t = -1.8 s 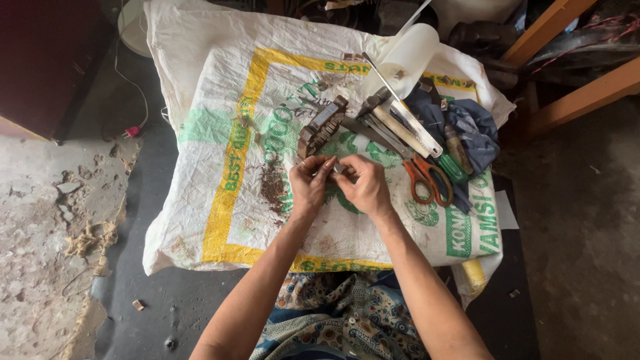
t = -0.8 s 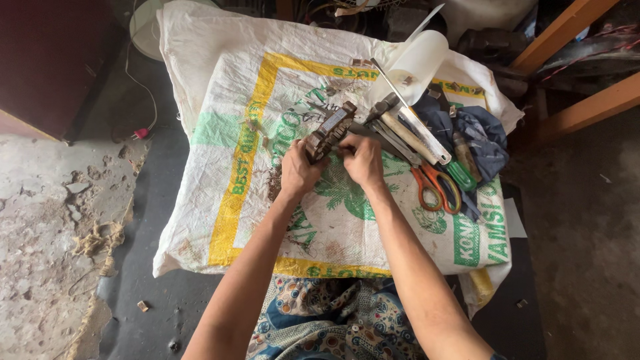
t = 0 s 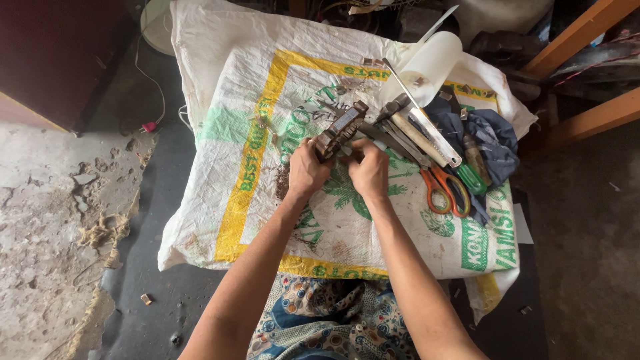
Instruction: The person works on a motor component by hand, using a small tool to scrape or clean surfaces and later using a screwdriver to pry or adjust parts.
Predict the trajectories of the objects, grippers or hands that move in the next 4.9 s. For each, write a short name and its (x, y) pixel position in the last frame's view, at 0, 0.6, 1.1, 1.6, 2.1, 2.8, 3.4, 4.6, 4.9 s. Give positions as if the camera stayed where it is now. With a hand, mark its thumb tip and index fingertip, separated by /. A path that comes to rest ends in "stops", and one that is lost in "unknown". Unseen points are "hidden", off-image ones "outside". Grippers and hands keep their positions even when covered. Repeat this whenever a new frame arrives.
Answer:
small white insulation paper piece: (346, 149) hidden hidden hidden hidden hidden (385, 178) (384, 183) (385, 185)
left hand: (331, 158)/(322, 144) (333, 158)/(322, 144) (334, 157)/(323, 126) (329, 160)/(324, 124) (332, 160)/(326, 121) (331, 159)/(327, 124) (375, 184)/(383, 176) (377, 176)/(378, 182) (382, 185)/(380, 184)
right hand: (349, 151)/(349, 145) (349, 145)/(346, 144) (351, 145)/(351, 148) (350, 147)/(348, 147) (349, 148)/(351, 147) (350, 140)/(351, 146) (389, 180)/(389, 181) stops

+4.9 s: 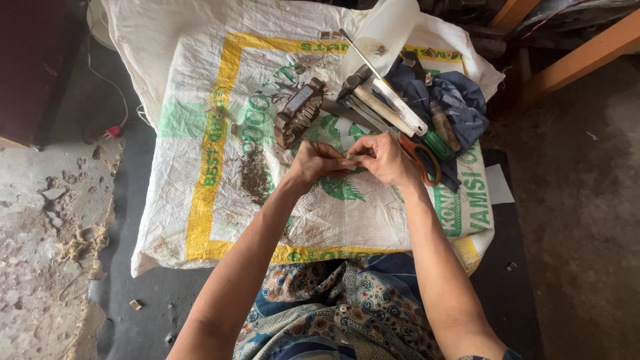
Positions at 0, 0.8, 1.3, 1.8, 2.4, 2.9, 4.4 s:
left hand: (347, 163)/(345, 162) (347, 167)/(341, 166) (349, 168)/(339, 170) (342, 169)/(339, 169) (345, 167)/(340, 166) (345, 148)/(344, 150) (351, 156)/(348, 158)
right hand: (352, 159)/(348, 158) (354, 162)/(347, 160) (351, 166)/(345, 163) (343, 160)/(345, 162) (345, 157)/(345, 163) (357, 144)/(356, 150) (359, 162)/(356, 161)

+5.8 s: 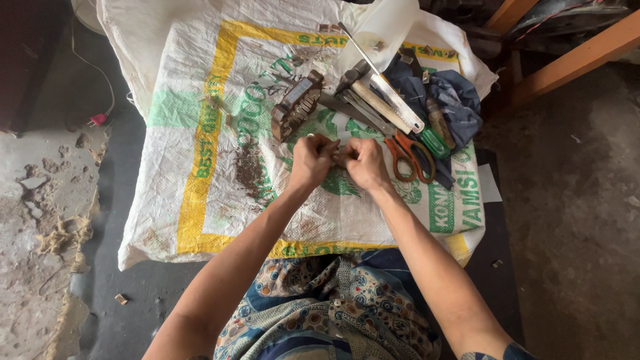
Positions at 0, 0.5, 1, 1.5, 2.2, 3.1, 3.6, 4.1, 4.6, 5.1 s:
small white insulation paper piece: (338, 152) (339, 141) (334, 157) (335, 156) (336, 157) (338, 157) (340, 158) (336, 159) (337, 164) (338, 165)
flat steel ruler: (398, 103) (395, 98) (381, 129) (370, 126) (358, 115) (357, 113) (358, 111) (368, 132) (362, 152) (352, 163)
left hand: (332, 144)/(333, 150) (344, 139)/(341, 139) (334, 178)/(338, 164) (337, 182)/(340, 166) (333, 184)/(337, 171) (336, 185)/(336, 182) (336, 189)/(336, 183) (333, 172)/(328, 126) (335, 172)/(335, 128) (321, 175)/(324, 132)
right hand: (343, 160)/(341, 160) (405, 118)/(415, 113) (348, 152)/(355, 147) (346, 151)/(354, 147) (340, 148)/(351, 143) (337, 143)/(342, 138) (336, 141)/(343, 135) (349, 152)/(349, 149) (351, 159)/(345, 157) (350, 163)/(341, 164)

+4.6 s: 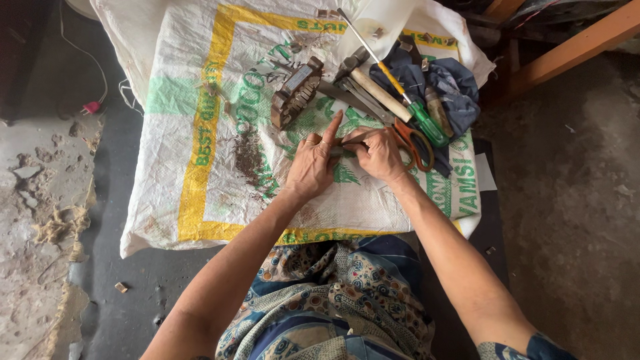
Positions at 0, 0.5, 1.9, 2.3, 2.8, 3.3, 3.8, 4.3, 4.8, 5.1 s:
flat steel ruler: (362, 137) (352, 148) (350, 104) stops
left hand: (334, 158)/(336, 112) (320, 161)/(324, 116) (333, 144)/(329, 129) (338, 145)/(338, 145) (339, 150)/(340, 150) (339, 149)/(337, 148) (339, 150)/(337, 147) (339, 152)/(336, 150) stops
right hand: (351, 144)/(344, 143) (350, 148)/(341, 149) (345, 148)/(348, 142) (346, 148)/(346, 142) (344, 149)/(344, 145) (341, 149)/(344, 149) stops

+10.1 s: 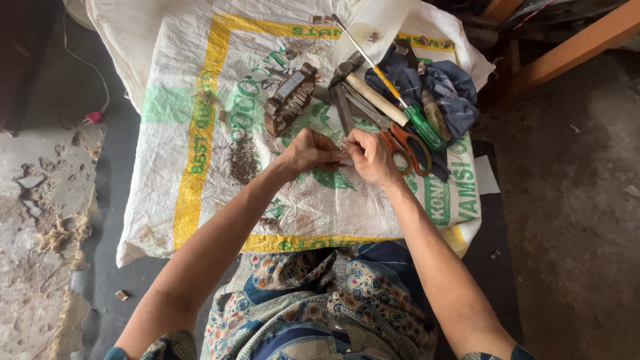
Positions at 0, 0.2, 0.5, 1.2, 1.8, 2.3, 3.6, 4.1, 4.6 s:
small white insulation paper piece: (346, 156) (348, 151) (348, 150) (344, 147) (343, 147) (338, 145) (339, 158) stops
right hand: (345, 143)/(351, 149) (343, 141)/(349, 149) (347, 141)/(349, 147) (341, 139)/(346, 144) (342, 139)/(344, 146) (335, 140)/(339, 145) (348, 153)/(347, 152) (345, 159)/(346, 155) (339, 159)/(342, 157)

